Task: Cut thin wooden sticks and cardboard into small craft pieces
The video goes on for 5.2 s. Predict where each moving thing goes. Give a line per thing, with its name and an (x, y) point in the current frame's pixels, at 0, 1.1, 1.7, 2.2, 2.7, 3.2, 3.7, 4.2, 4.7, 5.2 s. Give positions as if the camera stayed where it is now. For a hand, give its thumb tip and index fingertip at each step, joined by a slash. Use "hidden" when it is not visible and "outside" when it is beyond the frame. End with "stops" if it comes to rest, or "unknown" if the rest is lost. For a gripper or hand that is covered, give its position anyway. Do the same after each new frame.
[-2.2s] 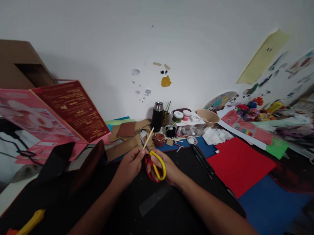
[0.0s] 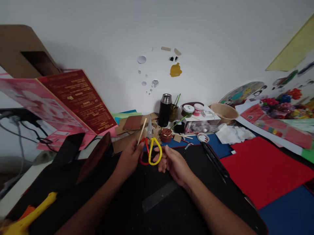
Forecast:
red and yellow scissors: (151, 144) (156, 146) (162, 154) (158, 159) (154, 163) (151, 160) (151, 158) (152, 159) (152, 161) (149, 164)
thin wooden stick: (141, 133) (137, 134) (148, 139) (141, 130) (142, 136) (140, 141) (140, 140) (141, 140) stops
left hand: (146, 142)/(142, 149) (147, 142)/(142, 150) (151, 147)/(153, 150) (134, 137)/(136, 136) (131, 142)/(133, 140) (130, 143)/(133, 142) (130, 142)/(134, 141) (131, 143)/(136, 140) stops
right hand: (165, 145)/(155, 151) (164, 148)/(160, 155) (162, 153)/(152, 152) (152, 163)/(147, 156) (146, 169)/(144, 160) (143, 164)/(141, 157) (144, 160)/(142, 155) (143, 163)/(142, 155) (141, 166)/(142, 157) (139, 169)/(141, 158)

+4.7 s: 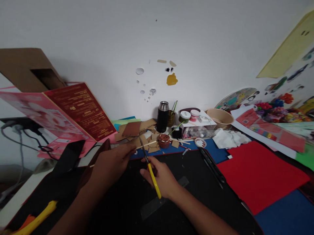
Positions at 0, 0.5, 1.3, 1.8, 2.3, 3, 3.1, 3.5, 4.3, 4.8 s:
left hand: (129, 151)/(136, 146) (130, 151)/(136, 147) (130, 152)/(137, 144) (132, 151)/(137, 145) (120, 140)/(121, 134) (135, 150)/(138, 145) (136, 151)/(140, 146) (133, 152)/(141, 148) (131, 151)/(139, 145) (132, 152)/(139, 145)
right hand: (139, 173)/(141, 163) (137, 176)/(139, 164) (140, 173)/(142, 164) (147, 173)/(142, 164) (147, 171)/(142, 163) (147, 170)/(145, 162) (147, 171)/(145, 163) (145, 173)/(144, 163) stops

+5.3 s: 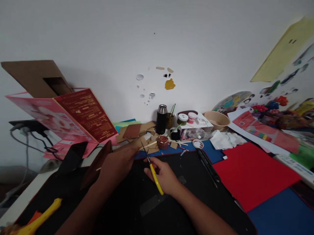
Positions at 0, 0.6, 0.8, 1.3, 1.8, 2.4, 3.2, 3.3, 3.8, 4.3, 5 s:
left hand: (133, 153)/(139, 146) (132, 154)/(139, 148) (134, 153)/(141, 150) (136, 151)/(138, 147) (119, 140)/(122, 138) (130, 148)/(131, 146) (132, 155)/(139, 149) (131, 155)/(139, 149) (133, 155)/(139, 153) (131, 156)/(138, 151) (132, 155)/(138, 150)

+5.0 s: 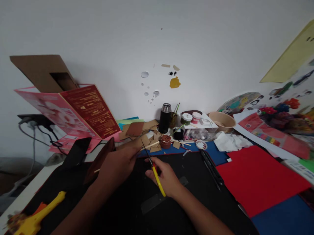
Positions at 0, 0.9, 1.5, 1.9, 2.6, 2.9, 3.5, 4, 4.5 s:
thin wooden stick: (143, 149) (143, 149) (145, 148) (145, 148) (135, 152) (136, 152) (143, 149) stops
left hand: (135, 153)/(141, 148) (135, 153)/(142, 149) (137, 152)/(142, 147) (137, 148)/(137, 144) (100, 129)/(112, 131) (124, 139)/(127, 141) (136, 154)/(141, 149) stops
right hand: (145, 172)/(144, 162) (144, 172)/(144, 161) (148, 167)/(145, 165) (148, 167)/(147, 164) (148, 165)/(149, 164) (148, 166)/(148, 164) (149, 168)/(146, 165) (149, 169)/(146, 164) (146, 169)/(146, 162)

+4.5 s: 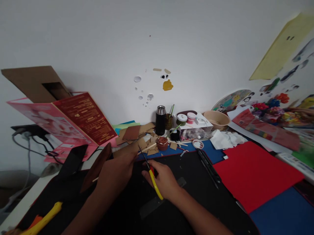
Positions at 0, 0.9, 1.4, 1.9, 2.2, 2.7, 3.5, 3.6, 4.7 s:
red and yellow scissors: (150, 172) (151, 171) (150, 173) (151, 173) (152, 172) (153, 173) (155, 174) (154, 174) (157, 170)
thin wooden stick: (140, 152) (141, 152) (140, 154) (140, 153) (140, 153) (141, 153) (145, 156) (144, 156) (149, 151)
left hand: (132, 158)/(137, 154) (131, 157)/(137, 152) (134, 156)/(138, 154) (133, 157)/(138, 154) (131, 158)/(137, 151) (135, 157)/(139, 155) (133, 164)/(140, 157) (133, 164)/(139, 158) (137, 157)/(145, 153)
right hand: (143, 173)/(142, 165) (147, 170)/(144, 170) (149, 173)/(143, 171) (147, 172)/(143, 170) (145, 172)/(143, 168) (144, 176)/(143, 167) (146, 172)/(146, 173) (146, 171)/(147, 174) (147, 167)/(150, 171)

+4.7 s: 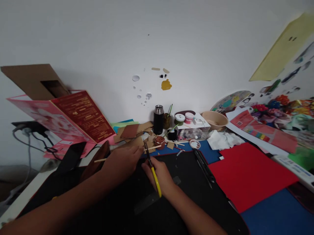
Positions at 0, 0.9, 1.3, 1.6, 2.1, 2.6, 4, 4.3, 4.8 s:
red and yellow scissors: (152, 168) (149, 173) (151, 168) (151, 169) (148, 173) (149, 169) (150, 171) (151, 172) (147, 172)
thin wooden stick: (145, 150) (140, 154) (143, 150) (144, 150) (139, 154) (142, 149) (142, 152) (143, 153) (139, 154)
left hand: (133, 155)/(141, 152) (143, 155)/(137, 165) (130, 156)/(140, 152) (142, 152)/(137, 161) (141, 155)/(135, 165) (127, 157)/(139, 151) (140, 155)/(136, 163) (131, 159)/(138, 154) (143, 156)/(135, 166)

